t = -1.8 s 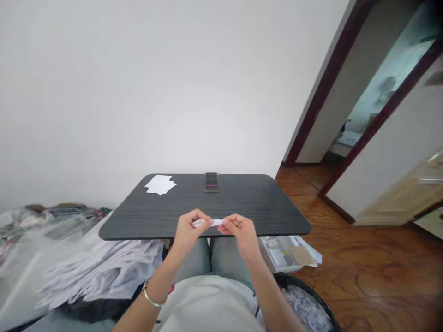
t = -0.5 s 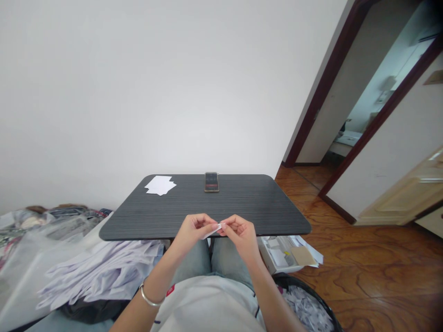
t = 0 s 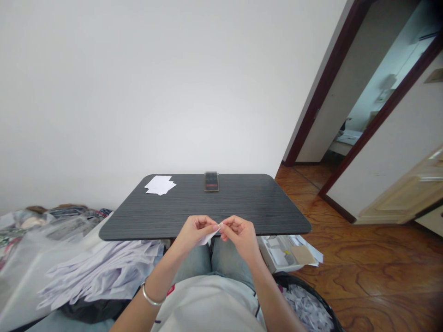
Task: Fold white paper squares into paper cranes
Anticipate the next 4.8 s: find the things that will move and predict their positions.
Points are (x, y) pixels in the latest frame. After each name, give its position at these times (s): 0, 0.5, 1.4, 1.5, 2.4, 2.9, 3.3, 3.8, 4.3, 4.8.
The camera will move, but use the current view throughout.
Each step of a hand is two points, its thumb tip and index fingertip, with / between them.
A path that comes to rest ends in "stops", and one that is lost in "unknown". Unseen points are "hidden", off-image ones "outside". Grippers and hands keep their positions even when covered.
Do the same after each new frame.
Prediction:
partly folded white paper crane: (211, 234) (210, 236) (212, 235) (212, 235) (213, 235) (212, 239) (208, 233) (211, 232) (210, 234) (214, 226)
left hand: (221, 227)/(218, 231) (220, 225)/(218, 234) (223, 225)/(217, 232) (222, 225)/(218, 231) (224, 225)/(218, 231) (224, 224)/(219, 230) (216, 217)/(212, 224) (212, 212)/(214, 221) (212, 212)/(210, 220) (199, 205)/(202, 212)
right hand: (219, 225)/(221, 227) (219, 224)/(220, 228) (221, 222)/(220, 226) (220, 222)/(220, 226) (225, 218)/(221, 225) (222, 220)/(222, 225) (210, 232)/(211, 235) (209, 232)/(211, 240) (209, 232)/(210, 240) (211, 228)/(210, 239)

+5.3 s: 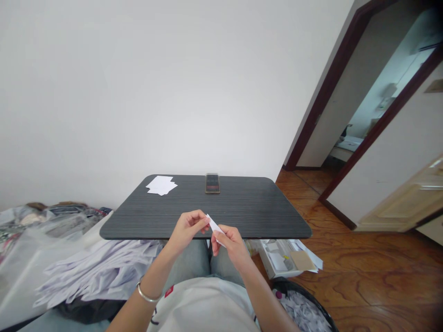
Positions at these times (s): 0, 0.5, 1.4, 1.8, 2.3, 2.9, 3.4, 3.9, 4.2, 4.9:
partly folded white paper crane: (215, 228) (214, 228) (214, 228) (214, 225) (216, 223) (214, 226) (216, 223) (217, 217) stops
left hand: (212, 219)/(209, 227) (209, 219)/(206, 225) (203, 212)/(206, 217) (210, 219)/(205, 227) (213, 221)/(211, 217) (215, 225)/(213, 214) (216, 223)/(212, 226) (215, 219)/(211, 222) (215, 220)/(213, 225) (217, 220)/(212, 218)
right hand: (214, 230)/(213, 243) (213, 231)/(212, 245) (213, 232)/(212, 244) (213, 231)/(212, 236) (216, 227)/(217, 236) (218, 223)/(217, 236) (217, 225)/(218, 231) (221, 222)/(224, 215) (218, 222)/(221, 223) (221, 220)/(223, 221)

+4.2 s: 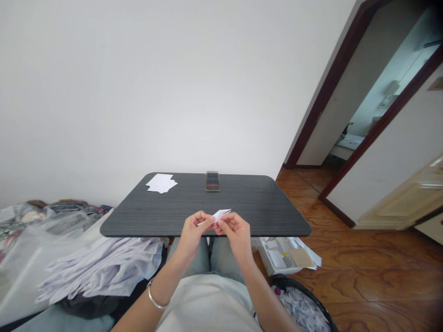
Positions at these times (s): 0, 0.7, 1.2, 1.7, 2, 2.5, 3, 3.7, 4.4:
left hand: (215, 219)/(213, 223) (217, 219)/(212, 216) (218, 220)/(214, 219) (219, 224)/(217, 216) (221, 228)/(219, 222) stops
right hand: (218, 220)/(221, 221) (221, 218)/(223, 219) (221, 220)/(221, 228) (223, 220)/(223, 211) (221, 223)/(220, 223) (222, 221)/(222, 225) (220, 225)/(219, 228) (221, 224)/(216, 227) (221, 220)/(222, 230)

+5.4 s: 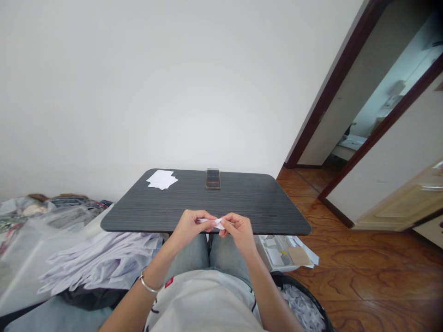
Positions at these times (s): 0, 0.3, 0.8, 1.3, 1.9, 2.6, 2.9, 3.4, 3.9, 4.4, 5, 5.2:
left hand: (216, 224)/(217, 222) (217, 222)/(215, 226) (216, 219)/(214, 225) (217, 219)/(214, 226) (217, 218)/(217, 222) (216, 218)/(215, 223) (214, 217)/(214, 224) (211, 212)/(214, 214) (209, 212)/(215, 209) (215, 217)/(214, 222) (216, 215)/(213, 211) (218, 218)/(215, 223)
right hand: (220, 220)/(219, 223) (220, 220)/(218, 224) (220, 220)/(218, 223) (219, 218)/(220, 226) (219, 217)/(219, 222) (222, 216)/(220, 222) (219, 218)/(219, 223) (221, 216)/(220, 222) (221, 216)/(219, 221) (221, 215)/(220, 222) (219, 219)/(224, 206) (219, 219)/(224, 205)

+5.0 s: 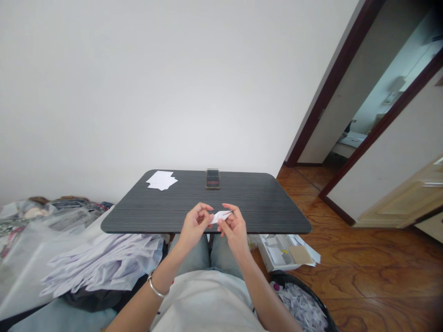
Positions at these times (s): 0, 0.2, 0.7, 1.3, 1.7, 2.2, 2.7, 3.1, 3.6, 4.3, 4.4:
left hand: (216, 215)/(213, 211) (218, 218)/(215, 223) (217, 216)/(214, 224) (207, 208)/(213, 214) (216, 219)/(221, 216) (218, 222)/(221, 215) (219, 231)/(218, 222) (217, 224)/(214, 220) stops
right hand: (219, 219)/(223, 206) (218, 219)/(223, 205) (220, 218)/(225, 205) (224, 215)/(228, 205) (226, 213)/(226, 211) (226, 214)/(227, 211) (223, 216)/(224, 215) (221, 219)/(216, 219) (218, 222)/(217, 218) (217, 225)/(217, 222) (217, 224)/(217, 223)

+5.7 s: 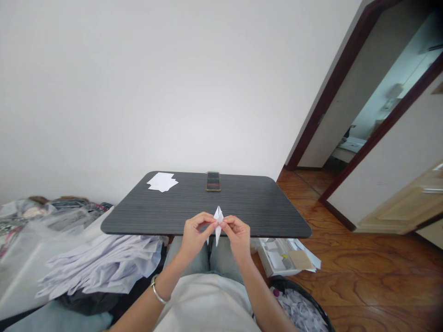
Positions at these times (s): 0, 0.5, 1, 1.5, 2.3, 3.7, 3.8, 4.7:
partly folded white paper crane: (218, 223) (219, 222) (218, 223) (214, 222) (210, 218) (215, 229) (215, 230) (220, 223)
left hand: (218, 224)/(217, 225) (220, 223)/(216, 223) (220, 223)/(213, 223) (216, 219)/(213, 222) (209, 215)/(208, 219) (214, 219)/(210, 208) (215, 220)/(211, 209) (216, 225)/(216, 220)

